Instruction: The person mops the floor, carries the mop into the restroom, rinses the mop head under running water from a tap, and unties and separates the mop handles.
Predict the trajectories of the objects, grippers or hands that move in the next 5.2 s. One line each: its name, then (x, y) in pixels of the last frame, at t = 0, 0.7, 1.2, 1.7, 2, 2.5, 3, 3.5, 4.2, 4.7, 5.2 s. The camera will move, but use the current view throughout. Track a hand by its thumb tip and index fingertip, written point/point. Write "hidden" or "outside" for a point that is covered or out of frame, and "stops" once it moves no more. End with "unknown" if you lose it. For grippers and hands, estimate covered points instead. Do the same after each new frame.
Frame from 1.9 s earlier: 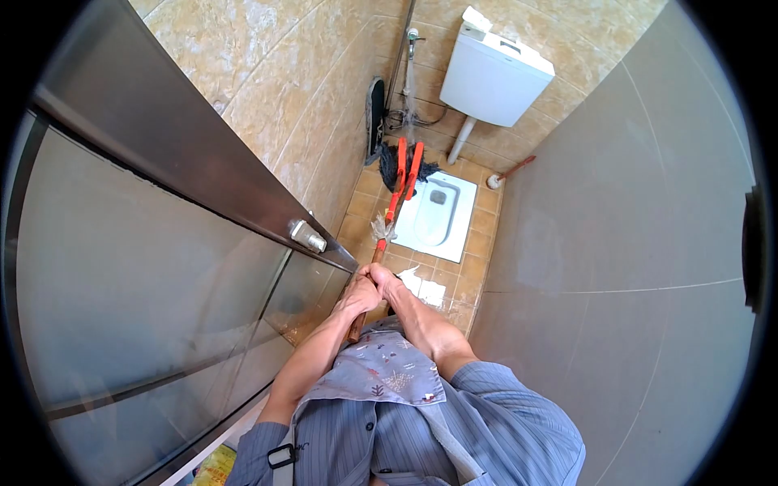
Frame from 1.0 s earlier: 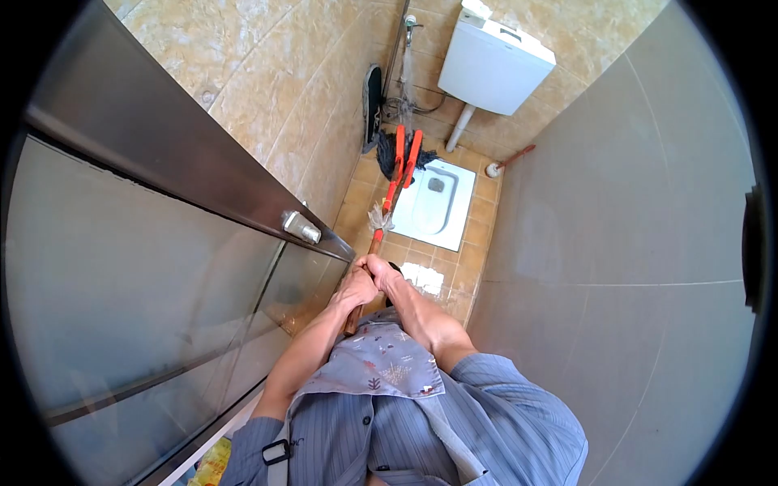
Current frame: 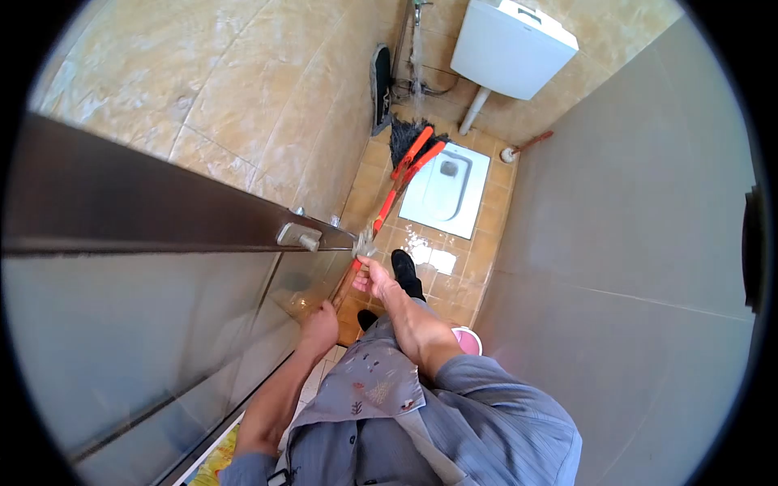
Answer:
orange mop with red-sleeved wooden handle: (387, 207) (400, 217) (404, 193) (391, 215) (401, 195) (402, 199) (401, 219) (420, 198) (414, 267) (419, 240) (395, 297)
orange mop with plain wooden handle: (393, 202) (398, 206) (402, 186) (388, 207) (397, 189) (396, 195) (394, 213) (414, 194) (408, 267) (425, 238) (404, 295)
left hand: (330, 326)/(324, 312) (343, 357)/(330, 346) (346, 334)/(332, 324) (336, 337)/(328, 325) (341, 332)/(337, 328) (364, 322)/(363, 321) (354, 353)/(347, 352) (359, 349)/(347, 338) (322, 402)/(314, 398) (340, 380)/(328, 372) (316, 410)/(307, 405)
right hand: (358, 257)/(355, 262) (368, 265)/(369, 266) (370, 234)/(372, 238) (356, 264)/(361, 265) (371, 255)/(382, 255) (371, 248)/(376, 248) (370, 269)/(374, 272) (382, 255)/(386, 254) (366, 314)/(368, 316) (384, 278)/(385, 280) (360, 333)/(360, 334)

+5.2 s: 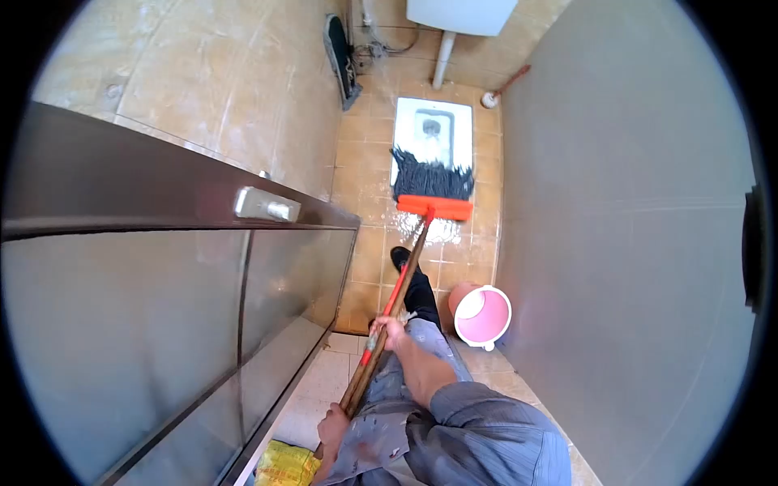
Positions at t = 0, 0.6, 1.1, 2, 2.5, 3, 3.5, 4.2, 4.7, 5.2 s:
orange mop with red-sleeved wooden handle: (405, 267) (417, 194) (399, 268) (429, 222) (366, 340) (355, 354) (337, 379) (344, 371) (350, 390) (382, 336)
orange mop with plain wooden handle: (413, 262) (423, 194) (407, 259) (419, 224) (358, 333) (346, 354) (330, 380) (335, 372) (339, 386) (372, 331)
left hand: (345, 413)/(333, 410) (374, 366)/(360, 360) (351, 410)/(340, 404) (384, 393)/(387, 386) (359, 428)/(358, 427) (353, 423)/(349, 420) (326, 438)/(324, 432) (332, 418)/(329, 408) (333, 441)/(331, 431) (358, 411)/(359, 415)
right hand: (375, 316)/(375, 317) (393, 238)/(394, 241) (375, 310)/(378, 314) (398, 276)/(404, 276) (356, 360)/(361, 358) (363, 337)/(369, 336) (339, 352)/(344, 352) (330, 359)/(335, 360) (328, 367)/(332, 369) (347, 374)/(354, 367)

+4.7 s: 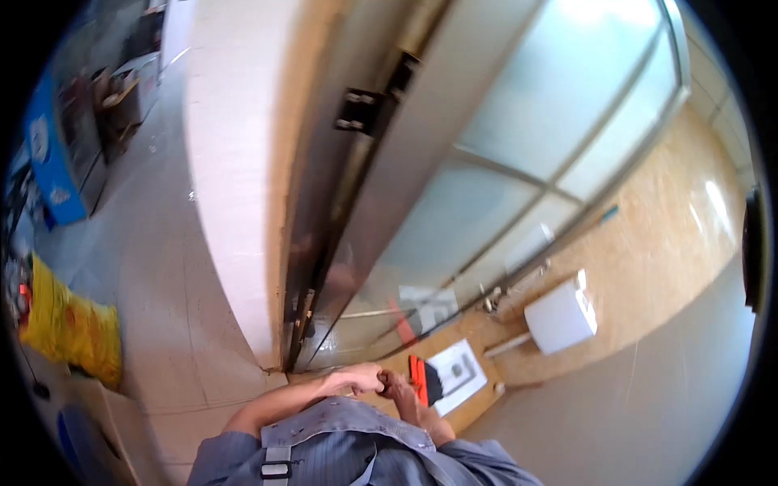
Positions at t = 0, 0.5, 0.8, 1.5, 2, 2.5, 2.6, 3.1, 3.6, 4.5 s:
orange mop with red-sleeved wooden handle: (413, 382) (423, 388) (429, 386) (480, 358) (482, 336) (497, 332) (507, 326) (528, 312) (520, 310) (521, 307)
orange mop with plain wooden handle: (411, 374) (422, 381) (431, 379) (479, 352) (479, 332) (494, 328) (504, 323) (525, 309) (517, 307) (518, 306)
left hand: (382, 390)/(375, 387) (369, 404)/(360, 408) (361, 407)/(359, 409) (427, 397)/(422, 385) (456, 368)/(451, 370) (483, 343)/(485, 353) (486, 340)/(488, 350) (515, 323)/(517, 331) (518, 324)/(510, 328) (523, 320)/(509, 323)
right hand: (378, 370)/(381, 372) (366, 387)/(366, 391) (375, 383)/(370, 386) (438, 371)/(439, 381) (451, 347)/(446, 359) (478, 349)/(469, 355) (481, 352)/(474, 358) (540, 297)/(542, 300) (547, 267)/(550, 268) (532, 284)/(534, 284)

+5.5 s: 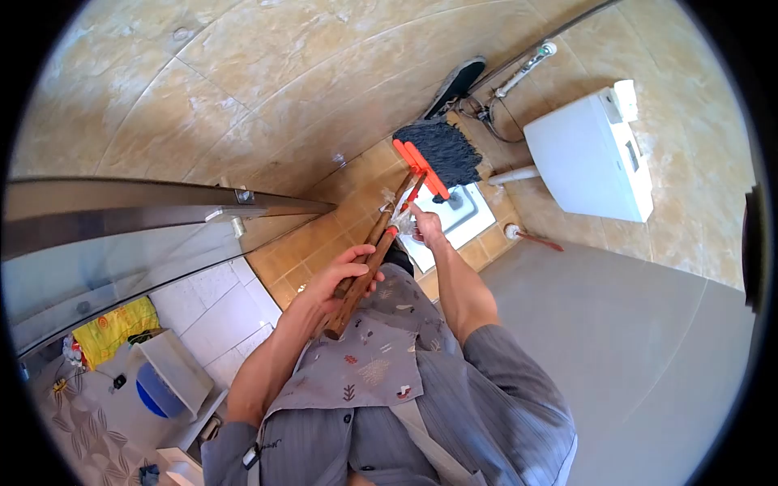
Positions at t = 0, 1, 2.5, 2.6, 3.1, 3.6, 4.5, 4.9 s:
orange mop with red-sleeved wooden handle: (404, 211) (431, 191) hidden hidden hidden hidden (93, 124) (93, 124)
orange mop with plain wooden handle: (387, 216) (396, 184) (389, 222) (387, 220) (368, 228) (367, 229) (392, 182) (421, 128)
metal-framed frosted glass door: (152, 249) (152, 249) (152, 249) (152, 249) (152, 249) (152, 249) (152, 249) (121, 269)
left hand: (364, 267)/(373, 249) (360, 218)/(378, 210) (355, 168)/(319, 140) (354, 170)/(316, 138) (339, 194)/(322, 174) (340, 206)/(331, 201) (387, 200)/(378, 181) (295, 232)/(285, 225)
right hand: (410, 208)/(411, 218) (435, 185)/(437, 182) unknown

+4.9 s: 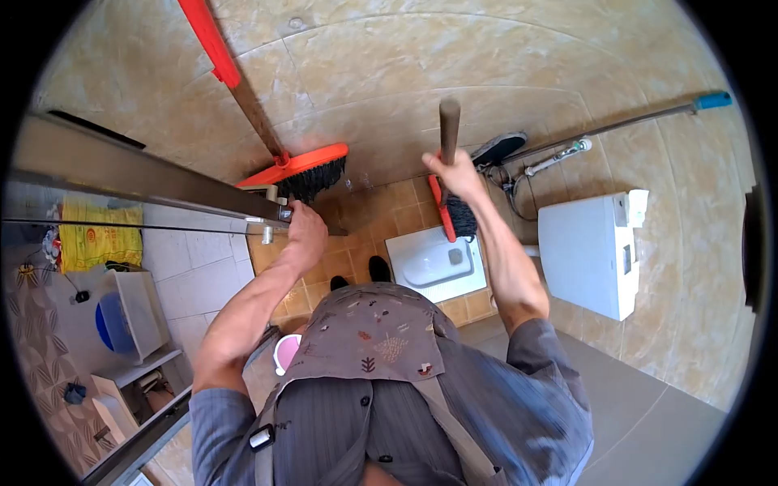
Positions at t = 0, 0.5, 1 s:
orange mop with plain wooden handle: (451, 182) (446, 103) (231, 88)
metal-framed frosted glass door: (152, 194) (133, 294) (68, 362)
left hand: (314, 230)/(307, 221) (307, 293)/(300, 285) (314, 294)/(310, 290)
right hand: (426, 159)/(433, 165) (431, 24)/(438, 43) (172, 23)/(201, 35)

